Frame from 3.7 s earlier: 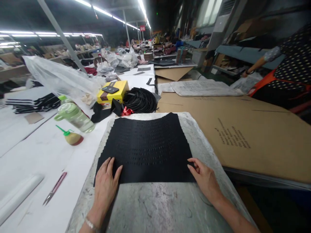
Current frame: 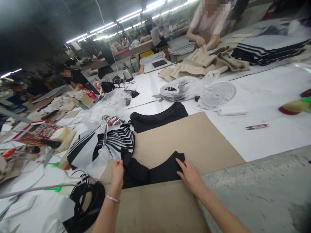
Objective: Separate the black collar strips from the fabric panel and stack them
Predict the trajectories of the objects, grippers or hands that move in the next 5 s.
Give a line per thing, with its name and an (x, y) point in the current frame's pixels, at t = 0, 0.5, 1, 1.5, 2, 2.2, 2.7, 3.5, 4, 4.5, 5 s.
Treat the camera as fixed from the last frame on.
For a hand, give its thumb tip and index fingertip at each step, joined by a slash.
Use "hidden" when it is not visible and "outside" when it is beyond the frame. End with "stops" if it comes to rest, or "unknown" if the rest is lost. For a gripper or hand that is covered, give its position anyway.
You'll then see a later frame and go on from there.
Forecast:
black curved collar strip: (146, 173) (152, 168) (162, 159) (172, 190) (182, 209) (183, 209) (217, 232) outside outside outside outside
right hand: (181, 171)/(177, 160) (179, 170)/(176, 160) (186, 169)/(181, 163) (187, 187)/(186, 181) (223, 210)/(220, 201) (235, 221)/(233, 210) outside unknown

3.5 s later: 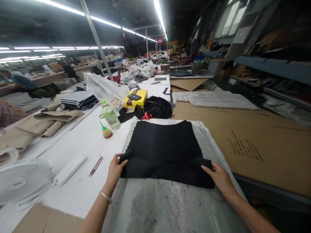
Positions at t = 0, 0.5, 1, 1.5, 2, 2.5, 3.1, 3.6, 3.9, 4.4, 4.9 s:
black curved collar strip: (165, 172) (162, 172) (161, 173) (159, 174) (162, 174) (164, 174) (164, 174) (164, 174) (164, 175) (165, 174) (164, 172)
left hand: (129, 158)/(124, 155) (128, 156)/(123, 149) (128, 156)/(122, 152) (129, 155)/(123, 152) (129, 157)/(124, 151) (128, 158)/(124, 152) (135, 157)/(132, 151) (138, 159)/(133, 153) (138, 158)/(134, 153) (136, 157)/(134, 152) (151, 171)/(154, 164)
right hand: (202, 165)/(204, 167) (200, 166)/(205, 156) (201, 164)/(203, 156) (201, 165)/(201, 157) (200, 164)/(201, 158) (198, 165)/(201, 159) (200, 164)/(201, 158) (202, 165)/(201, 157) (202, 165)/(200, 159) (200, 167)/(194, 162) (178, 179)/(171, 170)

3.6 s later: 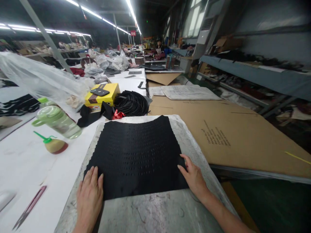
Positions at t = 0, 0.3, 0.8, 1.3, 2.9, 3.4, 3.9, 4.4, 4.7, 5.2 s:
left hand: (101, 177)/(97, 168) (102, 176)/(97, 168) (99, 175)/(96, 167) (119, 193)/(124, 179) unknown
right hand: (181, 165)/(180, 156) (182, 165)/(179, 157) (179, 168)/(173, 163) (155, 194)/(147, 183) unknown

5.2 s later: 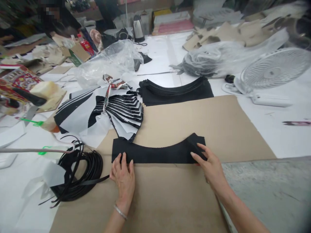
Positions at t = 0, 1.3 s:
black curved collar strip with notched edge: (158, 155) (170, 150)
left hand: (131, 161)/(125, 154) (172, 150)/(171, 152)
right hand: (193, 151)/(197, 144) (188, 152)/(188, 138)

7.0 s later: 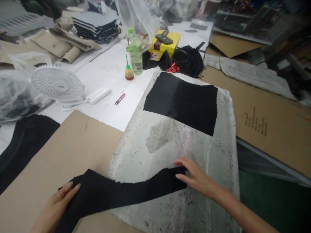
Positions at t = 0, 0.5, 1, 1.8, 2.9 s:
black curved collar strip: (177, 116) (177, 116) (177, 116) (177, 116) (187, 115)
black curved collar strip with notched edge: (124, 194) (170, 172) (155, 153) (193, 145) (193, 145)
right hand: (179, 175)/(175, 166) (185, 170)/(182, 168) (198, 151)/(195, 148) (198, 123)/(194, 119) (209, 119)/(206, 119)

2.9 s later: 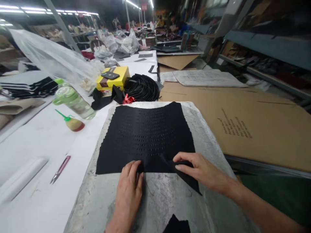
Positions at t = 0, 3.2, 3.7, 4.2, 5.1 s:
black curved collar strip with notched edge: (175, 227) outside outside (125, 214) (136, 190)
left hand: (140, 173)/(142, 163) outside unknown
right hand: (178, 166)/(174, 167) outside/(165, 232) outside (190, 226)/(188, 214) (201, 181)/(198, 171)

